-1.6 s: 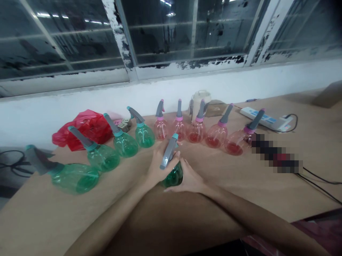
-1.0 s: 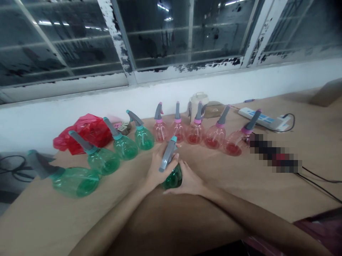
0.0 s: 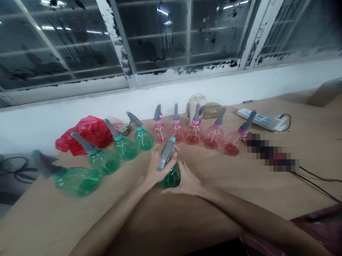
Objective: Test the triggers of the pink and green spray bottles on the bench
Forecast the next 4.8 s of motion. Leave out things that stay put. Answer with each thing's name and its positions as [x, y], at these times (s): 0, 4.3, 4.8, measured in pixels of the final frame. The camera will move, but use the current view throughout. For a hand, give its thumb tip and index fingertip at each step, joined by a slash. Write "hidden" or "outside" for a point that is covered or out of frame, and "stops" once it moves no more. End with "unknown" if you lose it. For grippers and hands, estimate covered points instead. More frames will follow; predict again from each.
green spray bottle: [170, 174] [181, 180] [180, 182]
left hand: [175, 155]/[177, 150] [190, 201]/[182, 165] unknown
right hand: [164, 194]/[167, 159] [169, 168]/[167, 157] [170, 161]/[171, 163]

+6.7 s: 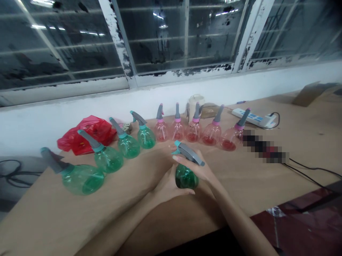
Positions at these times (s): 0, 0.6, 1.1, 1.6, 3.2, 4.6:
green spray bottle: [186, 174] [186, 173] [186, 174] [186, 174] [142, 197] [1, 247]
green spray bottle: [79, 177] [79, 177] [79, 177] [79, 177] [79, 177] [78, 187]
left hand: [195, 194]/[188, 158] [194, 193]/[186, 160] [194, 193]/[187, 161] [194, 193]/[185, 157] [161, 200]/[147, 171] [58, 221]/[42, 212]
right hand: [175, 158]/[173, 150] [177, 160]/[179, 158] [178, 162]/[179, 153] [173, 156]/[178, 159] [134, 178]/[138, 162] [60, 190]/[67, 164]

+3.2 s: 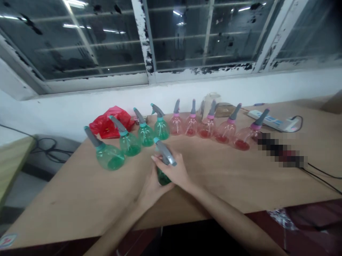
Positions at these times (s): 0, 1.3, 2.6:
green spray bottle: [165, 169] [75, 183] [80, 177]
green spray bottle: [108, 154] [106, 161] [199, 157]
left hand: [174, 181]/[163, 156] [92, 184]/[80, 176] [198, 185]/[185, 161]
right hand: [154, 158]/[157, 146] [94, 161]/[99, 142] [195, 159]/[197, 149]

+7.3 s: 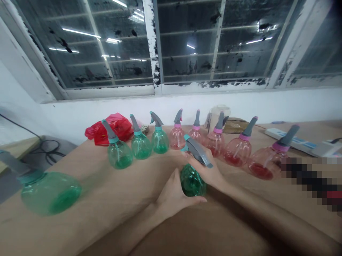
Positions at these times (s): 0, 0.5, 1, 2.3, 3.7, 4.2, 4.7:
green spray bottle: [193, 178] [193, 178] [194, 178] [193, 178] [196, 179] [155, 194] [109, 198]
left hand: [205, 201]/[189, 168] [205, 201]/[190, 168] [206, 202]/[190, 169] [206, 202]/[190, 167] [210, 208]/[191, 166] unknown
right hand: [185, 154]/[183, 149] [185, 155]/[184, 153] [184, 154]/[183, 151] [184, 155]/[183, 151] [185, 155]/[186, 157] [161, 210]/[167, 178] [95, 217]/[119, 183]

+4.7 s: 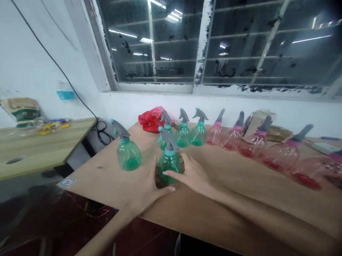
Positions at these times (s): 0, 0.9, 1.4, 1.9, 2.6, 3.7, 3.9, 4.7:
green spray bottle: [170, 163] [148, 142] stops
green spray bottle: [167, 128] [167, 128] [167, 138] [171, 143] [238, 171] [237, 164] stops
right hand: [167, 171]/[175, 155] [141, 149]/[157, 137] [163, 129]/[171, 127] [165, 134]/[173, 135] [235, 168]/[236, 159] [231, 143]/[232, 143] [234, 143]/[234, 145] [234, 146]/[229, 137]

